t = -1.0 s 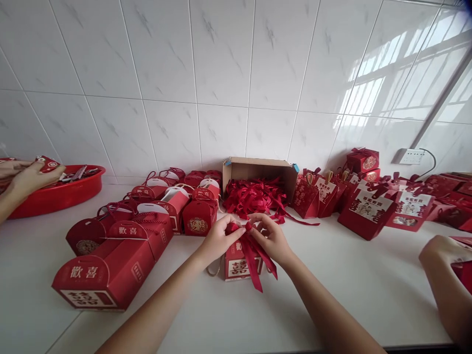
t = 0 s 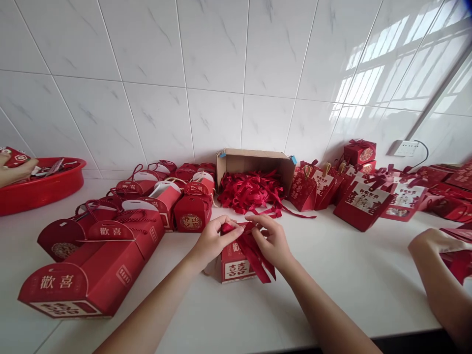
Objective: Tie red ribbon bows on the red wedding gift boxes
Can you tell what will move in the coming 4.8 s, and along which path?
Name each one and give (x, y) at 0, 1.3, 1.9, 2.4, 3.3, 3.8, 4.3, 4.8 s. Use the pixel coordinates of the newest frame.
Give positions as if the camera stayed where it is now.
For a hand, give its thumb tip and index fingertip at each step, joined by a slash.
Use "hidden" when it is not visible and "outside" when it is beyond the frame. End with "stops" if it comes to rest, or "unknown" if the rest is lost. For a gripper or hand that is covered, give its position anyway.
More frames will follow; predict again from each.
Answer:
red satin ribbon: (248, 237) (246, 237) (245, 237) (245, 240) (243, 241) (240, 243) (235, 244) (234, 244)
right hand: (256, 229)/(246, 222) (254, 230)/(247, 222) (257, 231)/(251, 224) (284, 265)/(283, 282) (211, 283)/(214, 307) (283, 264)/(279, 284) (241, 309)/(247, 342) (274, 250)/(272, 256)

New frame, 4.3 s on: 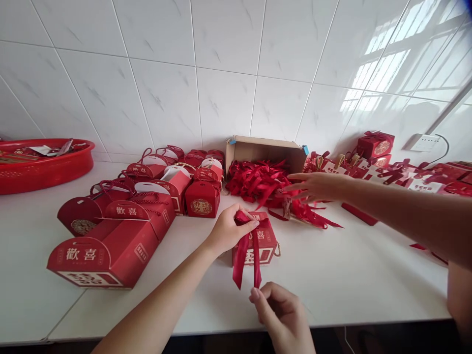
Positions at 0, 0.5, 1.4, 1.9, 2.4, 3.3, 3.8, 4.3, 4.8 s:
red satin ribbon: (248, 228) (247, 228) (249, 228) (251, 230) (255, 232) (258, 233) (254, 230) stops
left hand: (258, 220)/(250, 220) (259, 221)/(250, 221) (259, 222)/(252, 221) (260, 225)/(253, 223) (264, 226)/(257, 224) (266, 229)/(257, 224) (264, 228)/(255, 226) (262, 223)/(252, 227) (261, 227)/(253, 228)
right hand: (256, 287)/(261, 317) (288, 235)/(285, 241) (272, 228)/(265, 225) (270, 236)/(267, 235) (267, 238)/(267, 240) (268, 234)/(272, 238) (266, 217)/(273, 230) (265, 218)/(273, 231) (268, 220)/(278, 229)

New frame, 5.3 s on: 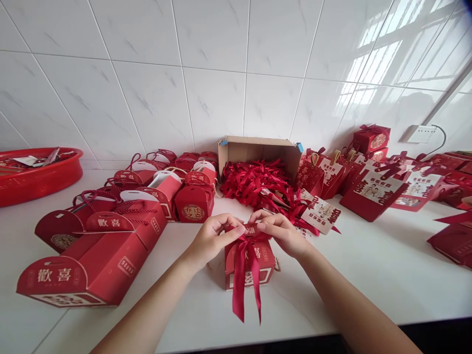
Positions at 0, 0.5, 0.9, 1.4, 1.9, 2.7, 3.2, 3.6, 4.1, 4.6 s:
red gift box with gold lettering and tan cord handles: (249, 261) (249, 262) (249, 262) (249, 261) (248, 260) (246, 252) stops
red satin ribbon: (246, 241) (247, 241) (247, 240) (245, 239) (243, 239) (242, 234) stops
left hand: (245, 227)/(238, 237) (242, 229)/(235, 238) (238, 238)/(240, 235) (236, 232)/(238, 234) (231, 225)/(235, 224) (223, 225)/(224, 217) (223, 223)/(225, 214) (231, 228)/(233, 231) stops
right hand: (258, 226)/(264, 241) (260, 232)/(266, 244) (258, 238)/(260, 232) (261, 228)/(257, 222) (263, 235)/(244, 241) (263, 232)/(242, 236) (263, 231)/(242, 233) (262, 223)/(253, 213) (260, 228)/(253, 213) (273, 233)/(257, 215)

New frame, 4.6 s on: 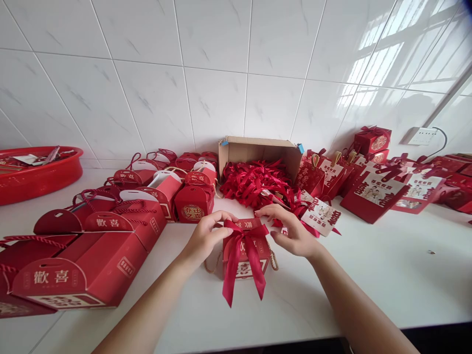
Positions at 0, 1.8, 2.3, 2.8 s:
red gift box with gold lettering and tan cord handles: (246, 253) (269, 266) (272, 265) (402, 249)
red satin ribbon: (243, 234) (271, 263) (274, 264) (420, 239)
left hand: (230, 227)/(234, 229) (252, 238)/(241, 250) (247, 240)/(240, 251) (242, 226)/(236, 242)

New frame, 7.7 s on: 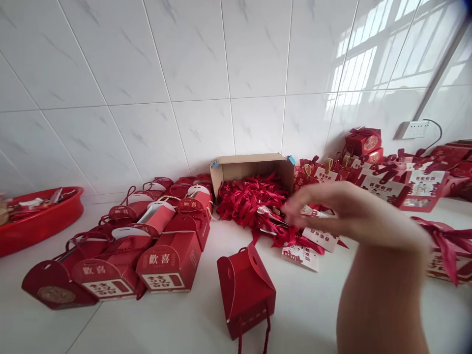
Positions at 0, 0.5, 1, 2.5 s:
red satin ribbon: hidden (262, 199) (254, 176) (215, 183)

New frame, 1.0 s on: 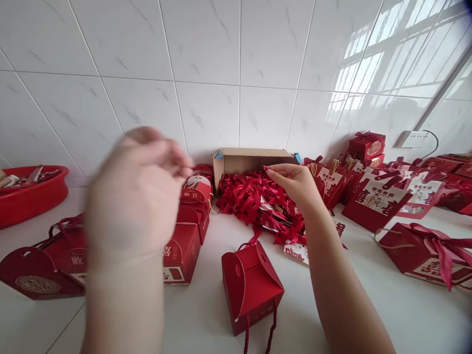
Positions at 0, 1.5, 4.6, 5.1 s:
red satin ribbon: (266, 170) (234, 173) (242, 182) (278, 221)
right hand: (267, 172)/(264, 170) (277, 177)/(279, 186) (292, 165)/(276, 156) (288, 218)/(286, 220)

